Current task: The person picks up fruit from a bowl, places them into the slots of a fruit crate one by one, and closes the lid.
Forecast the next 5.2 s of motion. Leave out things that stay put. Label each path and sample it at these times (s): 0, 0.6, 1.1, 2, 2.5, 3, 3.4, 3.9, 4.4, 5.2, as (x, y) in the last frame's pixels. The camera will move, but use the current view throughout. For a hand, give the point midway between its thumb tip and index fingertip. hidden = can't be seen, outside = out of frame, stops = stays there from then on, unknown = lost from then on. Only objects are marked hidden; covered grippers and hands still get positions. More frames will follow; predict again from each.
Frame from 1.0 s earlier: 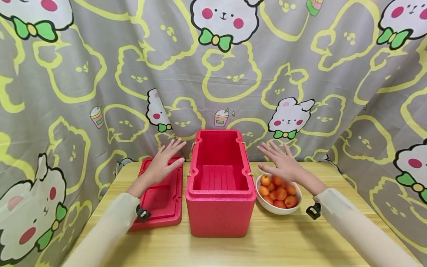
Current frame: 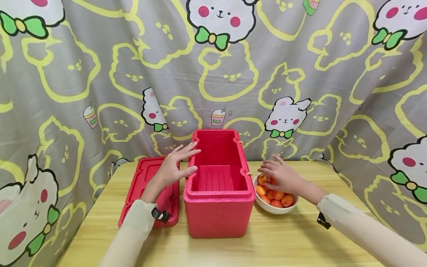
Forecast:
small orange fruit: (262, 179) (262, 180) (261, 179) (261, 174) (264, 162) (260, 139) (239, 138) (218, 152) (215, 155) (200, 172)
right hand: (262, 180) (263, 182) (262, 183) (261, 178) (266, 164) (264, 142) (243, 140) (223, 156) (220, 160) (220, 158)

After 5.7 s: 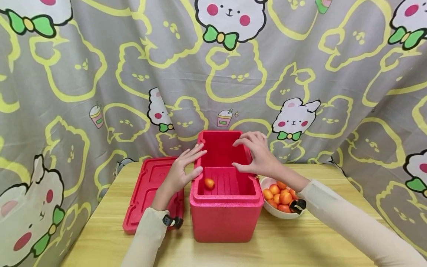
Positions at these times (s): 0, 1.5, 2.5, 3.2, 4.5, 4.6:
small orange fruit: (282, 185) (282, 183) (281, 181) (276, 167) (251, 141) (248, 144)
right hand: (234, 157) (283, 181) (282, 184) (277, 170) (253, 144) (249, 145)

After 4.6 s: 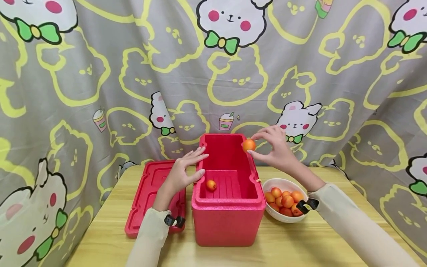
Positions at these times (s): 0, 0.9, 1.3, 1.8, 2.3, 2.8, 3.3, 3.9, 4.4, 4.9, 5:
small orange fruit: (249, 146) (230, 163) (224, 166) (212, 196) stops
right hand: (251, 148) (230, 164) (226, 167) (226, 166) (225, 166) (229, 162) (254, 155) (274, 178) (271, 196) stops

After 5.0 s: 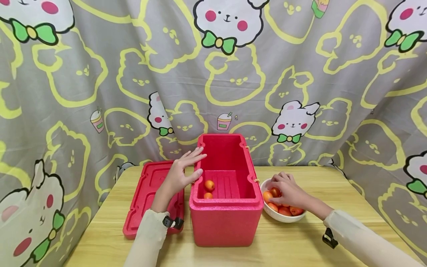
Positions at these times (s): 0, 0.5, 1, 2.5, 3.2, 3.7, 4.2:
small orange fruit: (268, 197) (267, 196) (266, 193) (264, 152) (253, 142) (239, 143) (229, 152)
right hand: (268, 198) (267, 198) (267, 197) (266, 155) (257, 145) (242, 145) (231, 153)

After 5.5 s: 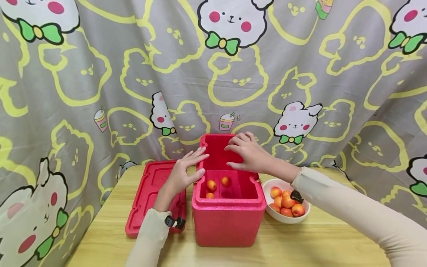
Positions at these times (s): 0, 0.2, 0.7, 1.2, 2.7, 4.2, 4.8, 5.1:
small orange fruit: (288, 201) (288, 201) (288, 201) (288, 201) (287, 199) (275, 165) (265, 141) (255, 134)
right hand: (228, 159) (229, 159) (238, 156) (261, 156) (287, 203) (276, 168) (267, 144) (257, 135)

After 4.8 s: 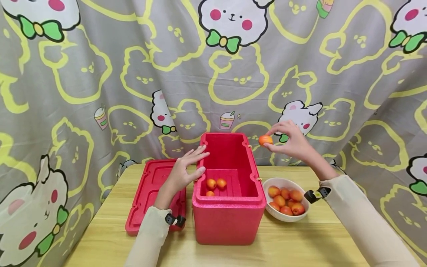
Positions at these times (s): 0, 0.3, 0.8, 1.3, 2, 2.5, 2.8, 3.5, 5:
small orange fruit: (266, 140) (255, 132) (233, 143) (218, 164) hidden hidden hidden hidden hidden
right hand: (268, 143) (258, 134) (233, 145) (219, 165) (215, 169) (223, 162) (240, 153) (275, 185) (270, 204)

